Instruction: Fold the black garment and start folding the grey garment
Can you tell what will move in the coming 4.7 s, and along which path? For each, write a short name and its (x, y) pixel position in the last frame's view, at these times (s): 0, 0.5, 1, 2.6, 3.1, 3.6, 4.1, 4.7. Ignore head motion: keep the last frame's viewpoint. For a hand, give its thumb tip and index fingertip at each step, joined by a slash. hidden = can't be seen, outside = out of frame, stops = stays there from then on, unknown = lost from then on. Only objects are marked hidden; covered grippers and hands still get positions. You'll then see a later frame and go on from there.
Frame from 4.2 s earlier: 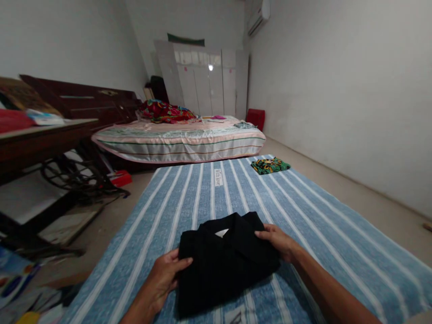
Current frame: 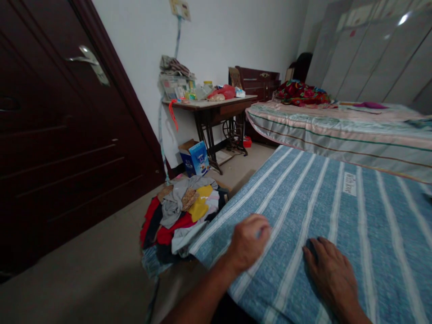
grey t-shirt: (177, 197) (178, 195) (183, 184) (393, 267) (353, 250) (352, 248) (353, 265) (337, 255)
left hand: (266, 230)/(269, 233) (175, 221)/(174, 218) (160, 169)/(163, 168) (302, 188)/(298, 188) (301, 247)/(308, 240) (308, 235)/(307, 244) unknown

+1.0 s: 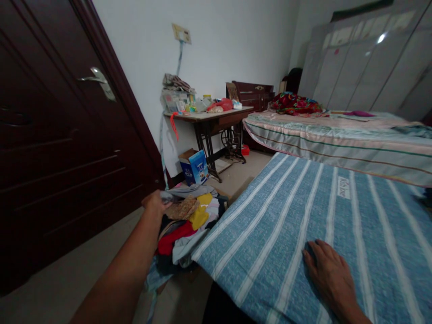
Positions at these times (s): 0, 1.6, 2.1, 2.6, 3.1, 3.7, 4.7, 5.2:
grey t-shirt: (186, 192) (377, 257) (343, 245) (342, 243) (342, 258) (330, 251) (359, 263) (352, 190)
left hand: (164, 177)/(166, 176) (297, 191)/(294, 192) (299, 249)/(306, 241) (305, 235)/(305, 244) unknown

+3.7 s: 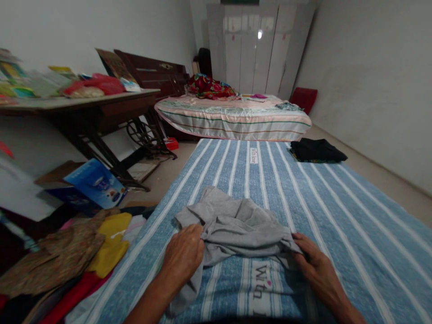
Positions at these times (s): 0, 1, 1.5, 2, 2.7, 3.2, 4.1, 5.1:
grey t-shirt: (233, 230) (243, 241) (240, 176) (232, 185) (242, 184) (242, 184) (243, 188) (245, 200)
left hand: (200, 240)/(204, 240) (213, 258)/(216, 259) (220, 144)/(220, 142) (212, 183)/(208, 185) (228, 195)/(228, 196) (225, 201)/(223, 200) (211, 209)/(211, 207) (197, 220)/(195, 217)
right hand: (293, 252)/(289, 242) (308, 282)/(295, 260) (284, 137)/(285, 130) (269, 175)/(272, 170) (281, 161)/(283, 156) (258, 197)/(258, 193) (257, 227)/(254, 223) (301, 247)/(292, 243)

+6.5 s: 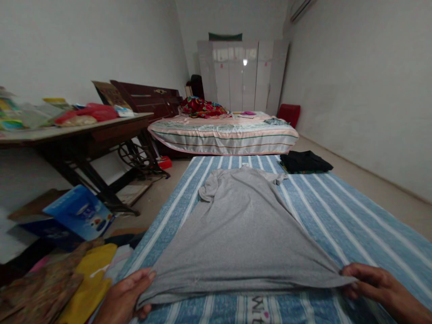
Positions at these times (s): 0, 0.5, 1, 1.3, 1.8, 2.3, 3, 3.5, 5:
grey t-shirt: (244, 234) (241, 217) (240, 207) (240, 205) (243, 197) (244, 202) (240, 209) (243, 216) (247, 221)

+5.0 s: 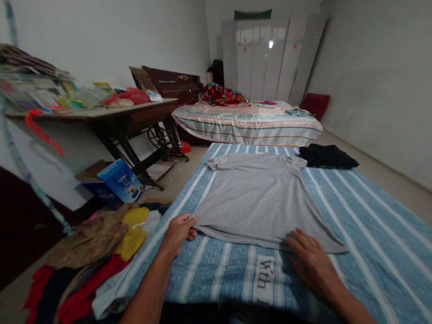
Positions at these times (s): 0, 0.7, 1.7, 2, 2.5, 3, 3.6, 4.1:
grey t-shirt: (260, 200) (262, 200) (260, 203) (259, 204) (258, 203) (252, 202) (245, 199) (244, 198)
left hand: (200, 218)/(198, 221) (199, 218)/(197, 221) (190, 234)/(190, 234) (188, 235)/(187, 235) (195, 232)/(191, 224) (248, 252)/(254, 248) (256, 239)/(259, 240) (256, 237)/(258, 242)
right hand: (298, 255)/(287, 241) (276, 247)/(268, 250) (280, 265)/(273, 268) (277, 266)/(269, 267) (276, 262)/(270, 267) (274, 257)/(269, 260) (278, 243)/(272, 236) (331, 240)/(319, 234)

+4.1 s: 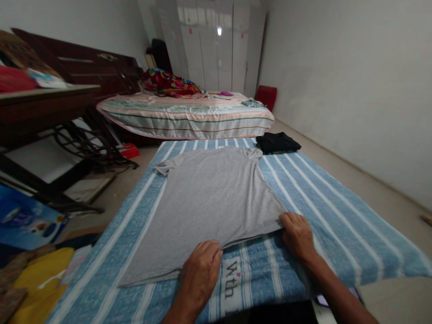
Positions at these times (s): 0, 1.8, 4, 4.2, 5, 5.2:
grey t-shirt: (208, 203) hidden (212, 195) (212, 195) (217, 186) (218, 188)

